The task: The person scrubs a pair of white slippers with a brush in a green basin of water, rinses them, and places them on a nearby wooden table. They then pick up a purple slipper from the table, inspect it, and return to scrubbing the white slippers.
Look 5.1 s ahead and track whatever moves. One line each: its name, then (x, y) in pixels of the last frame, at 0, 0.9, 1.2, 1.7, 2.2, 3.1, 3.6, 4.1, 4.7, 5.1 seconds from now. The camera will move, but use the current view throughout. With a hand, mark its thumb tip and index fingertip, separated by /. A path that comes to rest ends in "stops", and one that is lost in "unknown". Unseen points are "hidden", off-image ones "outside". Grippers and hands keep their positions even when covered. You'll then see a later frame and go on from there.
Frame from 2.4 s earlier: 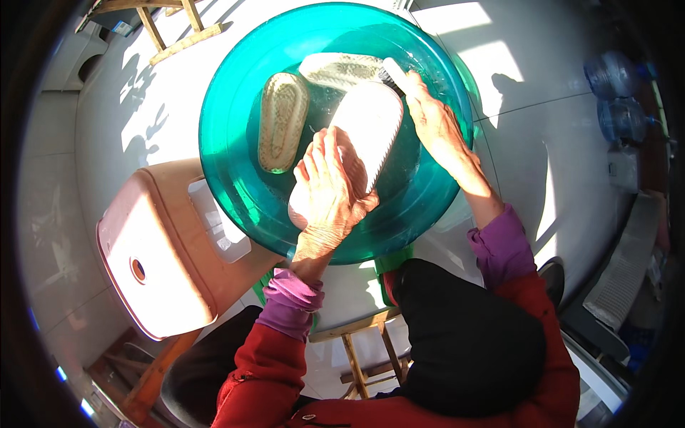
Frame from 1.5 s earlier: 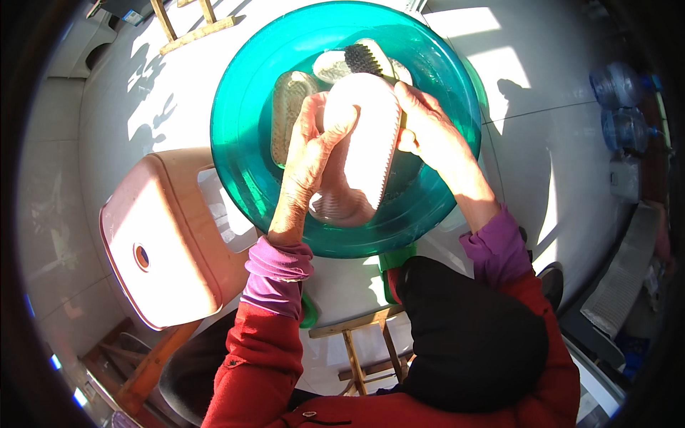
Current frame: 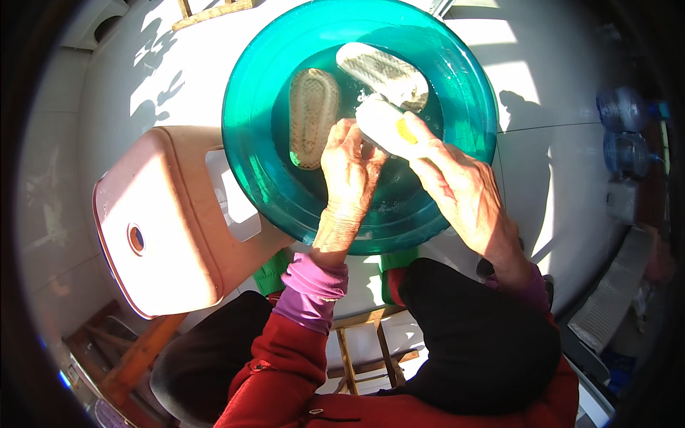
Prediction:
pale pink slipper with OK print: (371, 144) (403, 133) (396, 127) (356, 149) (343, 132) (338, 149) (335, 147) (312, 141) (371, 179) (389, 210)
pale green scrub brush: (394, 131) (471, 113) (490, 78) (494, 90) (463, 95) (436, 109) (461, 103) (425, 155) (446, 104) (401, 108)
left hand: (383, 147)/(374, 130) (442, 217)/(462, 189) (453, 218)/(485, 190) (255, 155)/(305, 119) (274, 165)/(285, 118) (346, 184)/(304, 126) (352, 188)/(291, 122) (347, 174)/(278, 132) (358, 183)/(347, 140) (374, 200)/(373, 170)
right hand: (425, 164)/(415, 118) (495, 129)/(465, 121) (506, 156)/(488, 74) (496, 206)/(534, 90) (474, 177)/(481, 99) (443, 191)/(442, 132) (472, 165)/(472, 108) (459, 196)/(442, 147) (479, 153)/(475, 91) (442, 144)/(417, 95)

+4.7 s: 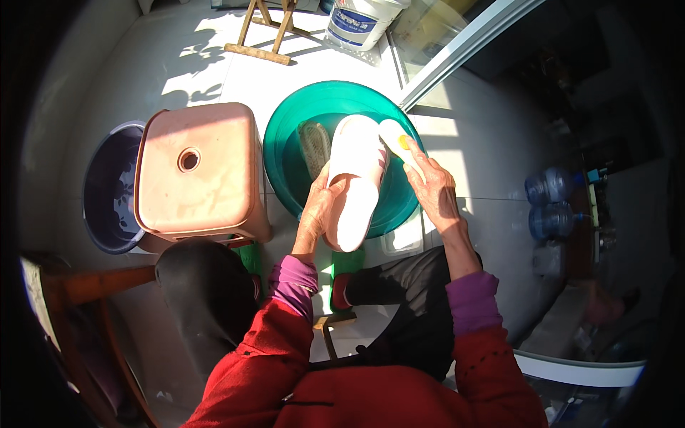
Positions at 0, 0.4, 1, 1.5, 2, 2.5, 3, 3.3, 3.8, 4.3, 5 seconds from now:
pale pink slipper with OK print: (353, 182) (357, 207) (337, 176) (348, 191) (339, 181) (334, 174) (344, 122) (337, 114) (347, 128) (293, 172) (320, 150)
pale green scrub brush: (399, 143) (379, 145) (416, 136) (433, 143) (429, 148) (416, 146) (430, 143) (430, 145) (429, 148) (414, 122) (440, 112)
left hand: (347, 180)/(344, 160) (352, 196)/(351, 184) (340, 186)/(331, 164) (339, 197)/(331, 188) (330, 200)/(324, 190) (336, 185)/(337, 182) (341, 115)/(361, 137) (339, 114)/(357, 128) (349, 132)/(366, 142) (305, 151)/(313, 162) (323, 139)/(331, 145)
right hand: (412, 168)/(412, 138) (394, 166)/(387, 140) (422, 160)/(425, 133) (438, 169)/(443, 137) (437, 176)/(441, 143) (424, 172)/(428, 140) (430, 167)/(440, 140) (431, 168)/(439, 142) (429, 170)/(437, 144) (398, 143)/(415, 121) (420, 142)/(441, 119)

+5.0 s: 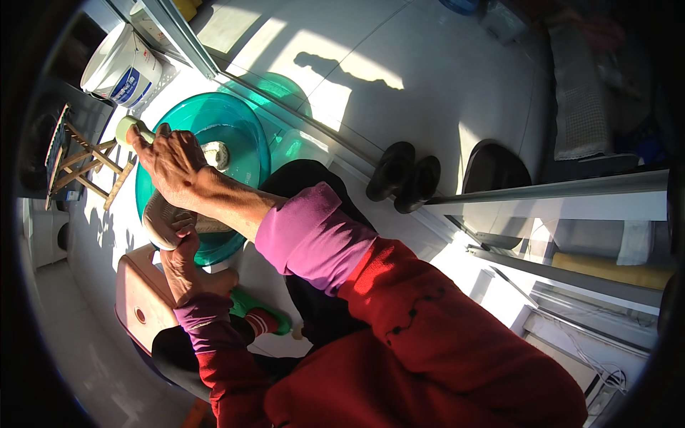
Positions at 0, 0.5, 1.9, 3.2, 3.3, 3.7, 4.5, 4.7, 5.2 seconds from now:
pale pink slipper with OK print: (167, 219) (194, 234) (175, 212) (160, 212) (198, 233) (173, 212) (181, 250) (155, 279) (163, 272)
pale green scrub brush: (133, 132) (145, 117) (166, 89) (181, 68) (181, 68) (173, 73) (163, 75) (151, 90) (156, 89)
left hand: (158, 215)/(170, 205) (181, 226)/(199, 221) (180, 233)/(191, 214) (171, 232)/(185, 218) (197, 240)/(208, 226) (183, 231)/(201, 221) (181, 266)/(202, 259) (159, 296)/(171, 291) (169, 293)/(166, 286)
right hand: (156, 160)/(142, 130) (165, 139)/(151, 106) (179, 94)/(162, 76) (194, 75)/(182, 55) (193, 75)/(182, 55) (185, 76)/(169, 59) (174, 82)/(162, 61) (164, 99)/(148, 75) (170, 102)/(156, 70)

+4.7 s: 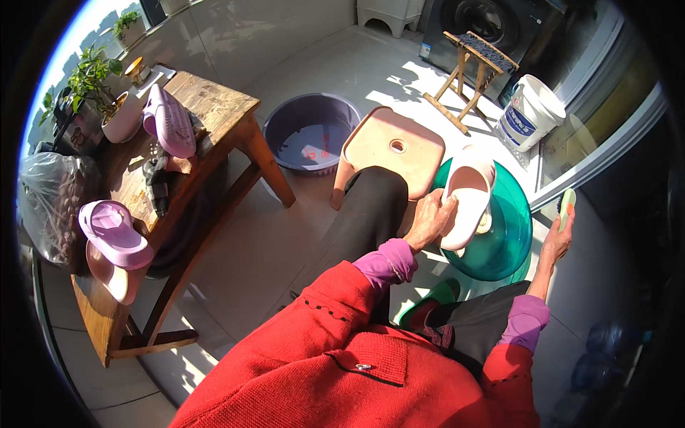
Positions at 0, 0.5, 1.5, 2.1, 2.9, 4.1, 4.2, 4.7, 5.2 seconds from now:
pale pink slipper with OK print: (467, 198) (475, 209) (470, 236) (477, 235) (475, 232) (466, 205) (463, 199) (155, 140) (75, 302)
pale green scrub brush: (566, 208) (570, 217) (526, 200) (522, 201) (530, 207) (514, 162) (508, 158) (495, 163) (481, 162)
left hand: (454, 198)/(444, 203) (461, 211)/(452, 202) (460, 232)/(454, 237) (466, 224)/(469, 237) (464, 226)/(467, 237) (459, 214)/(454, 214) (457, 208)/(452, 203) (159, 208)/(147, 159) (79, 323)/(73, 311)
right hand: (560, 217)/(574, 206) (562, 226)/(578, 217) (525, 212)/(534, 200) (522, 216)/(529, 205) (525, 225)/(530, 209) (513, 173)/(520, 170) (509, 170)/(516, 165) (494, 172)/(501, 166) (482, 166)/(488, 160)

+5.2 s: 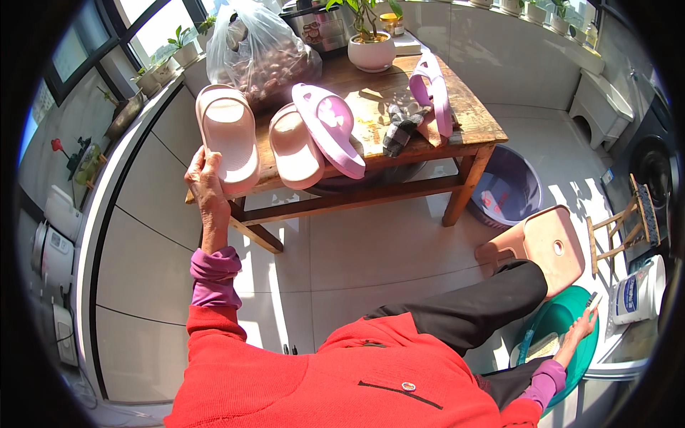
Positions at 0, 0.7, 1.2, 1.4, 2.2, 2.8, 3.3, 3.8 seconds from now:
pale pink slipper with OK print: (228, 139) (245, 152) (230, 170) (229, 171) (198, 170) stops
left hand: (215, 155)/(217, 143) (239, 162)/(230, 152) (235, 185)/(212, 181) (254, 204)/(224, 181) (200, 201)/(182, 202) (200, 194)/(177, 198) (303, 184)/(282, 156) (274, 176)/(285, 183)

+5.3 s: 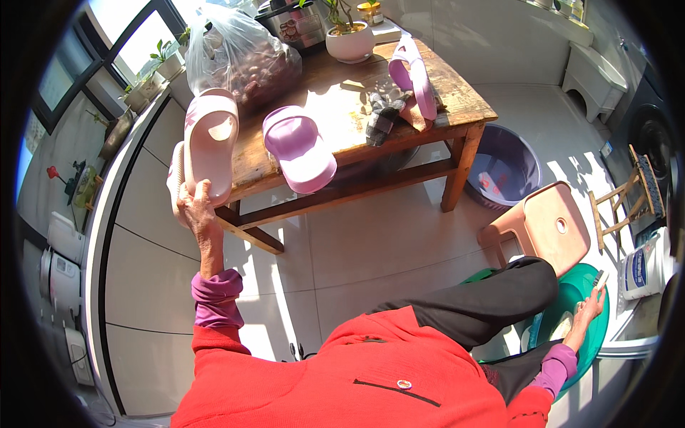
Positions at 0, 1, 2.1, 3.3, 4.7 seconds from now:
pale green scrub brush: (600, 281) (613, 309) (612, 302) (611, 302) (607, 298)
pale pink slipper with OK print: (211, 147) (439, 208) (414, 224) (353, 272) (236, 137)
left hand: (203, 179)/(198, 175) (398, 221)/(409, 198) (375, 235)/(376, 220) (326, 260)/(333, 247) (228, 179)/(220, 178)
right hand: (597, 288)/(604, 286) (607, 317)/(612, 316) (607, 311)/(612, 309) (607, 309)/(613, 309) (604, 302)/(610, 301)

